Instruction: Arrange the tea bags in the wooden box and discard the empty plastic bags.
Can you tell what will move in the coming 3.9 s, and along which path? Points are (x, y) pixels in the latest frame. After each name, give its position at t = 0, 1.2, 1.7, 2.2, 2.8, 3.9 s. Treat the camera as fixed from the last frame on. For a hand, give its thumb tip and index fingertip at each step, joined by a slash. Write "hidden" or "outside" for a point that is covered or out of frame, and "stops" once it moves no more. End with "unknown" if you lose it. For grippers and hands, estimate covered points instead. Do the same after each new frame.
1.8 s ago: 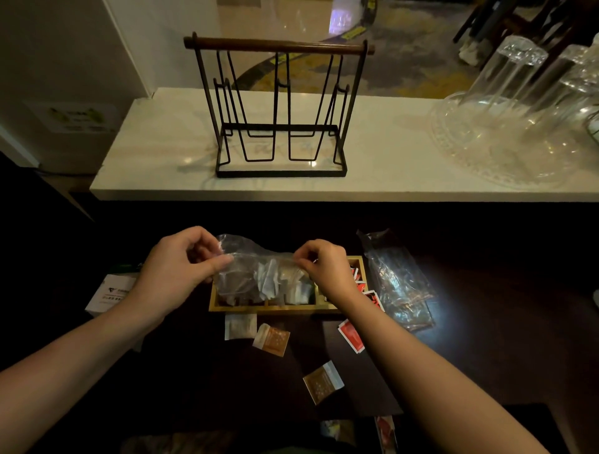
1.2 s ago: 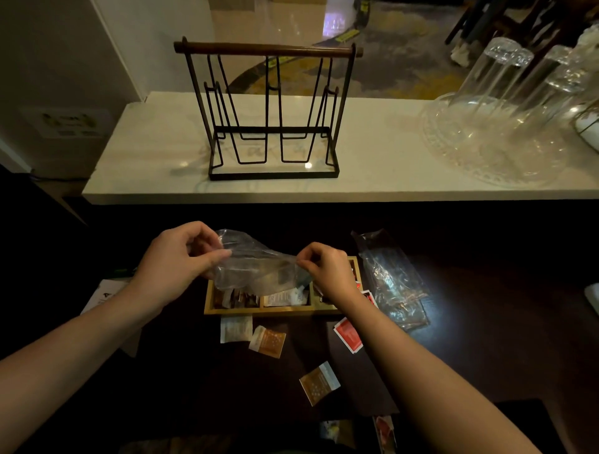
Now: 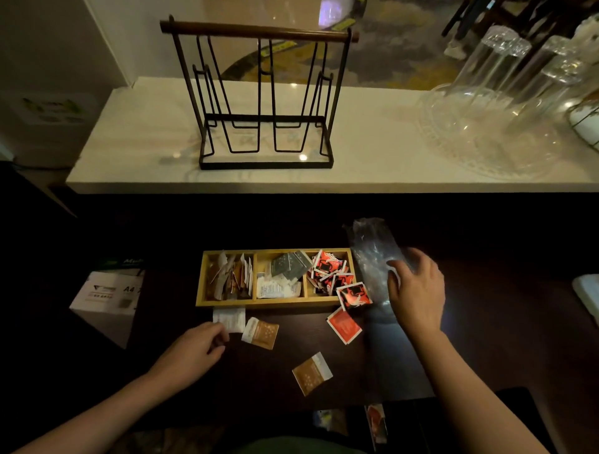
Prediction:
white tea bag: (229, 319) (229, 319) (233, 321) (239, 324) hidden (239, 302)
brown tea bag with white edge: (260, 333) (258, 328) (262, 331) (265, 332) hidden (223, 315)
brown tea bag with white edge: (312, 374) (312, 374) (312, 374) (312, 374) (312, 374) (249, 285)
red tea bag: (344, 326) (362, 302) (338, 280) (326, 260) (312, 272) (318, 283)
red and black tea bag: (354, 296) (339, 282) hidden hidden hidden hidden
left hand: (227, 346)/(234, 339) (234, 370)/(259, 341) (205, 378)/(262, 330) (241, 352)/(275, 334) (235, 346)/(263, 330) (239, 290)/(246, 286)
right hand: (395, 275)/(395, 265) (366, 295)/(358, 292) (339, 271)/(341, 271) (332, 263)/(341, 253) (313, 273)/(315, 267) (245, 284)/(247, 278)

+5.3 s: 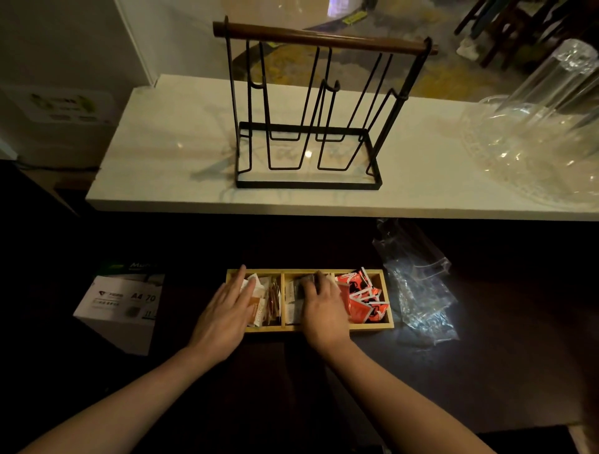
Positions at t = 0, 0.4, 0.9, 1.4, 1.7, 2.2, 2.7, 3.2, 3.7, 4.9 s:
clear plastic zip bag: (414, 268) (414, 268) (409, 273) (406, 272) (408, 276) (401, 262) (287, 314) (296, 343) (296, 332) (298, 340)
bunch of empty clear plastic bags: (421, 298) (421, 298) (413, 297) (409, 278) (410, 281) (400, 265) (287, 318) (296, 347) (296, 338) (298, 345)
left hand: (253, 304)/(252, 273) (268, 317)/(279, 289) (277, 309)/(278, 295) (275, 311)/(275, 278) (272, 311)/(271, 281) (297, 309)/(297, 286) (282, 299)/(290, 295) (274, 311)/(275, 316) (249, 307)/(275, 307) (289, 341)/(296, 338)
right hand: (303, 305)/(304, 274) (303, 303)/(301, 281) (425, 281)/(415, 260) (413, 324)/(409, 299) (408, 322)/(406, 294) (403, 308)/(396, 297) (324, 311)/(313, 288) (342, 266)/(338, 273) (331, 283)/(331, 286) (307, 294)/(326, 252)

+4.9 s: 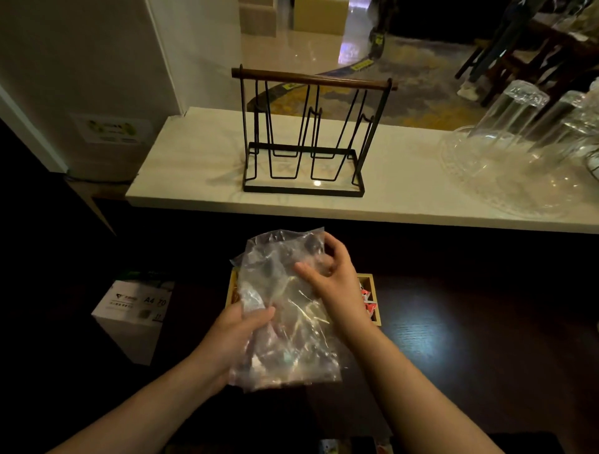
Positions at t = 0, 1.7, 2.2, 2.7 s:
clear plastic zip bag: (285, 309) (320, 327) (427, 421) hidden
bunch of empty clear plastic bags: (285, 314) (320, 327) (427, 421) hidden
left hand: (277, 307)/(284, 308) (291, 357)/(302, 349) (304, 441)/(337, 417) unknown
right hand: (293, 268)/(311, 239) (299, 349)/(292, 346) (403, 440)/(395, 442) unknown

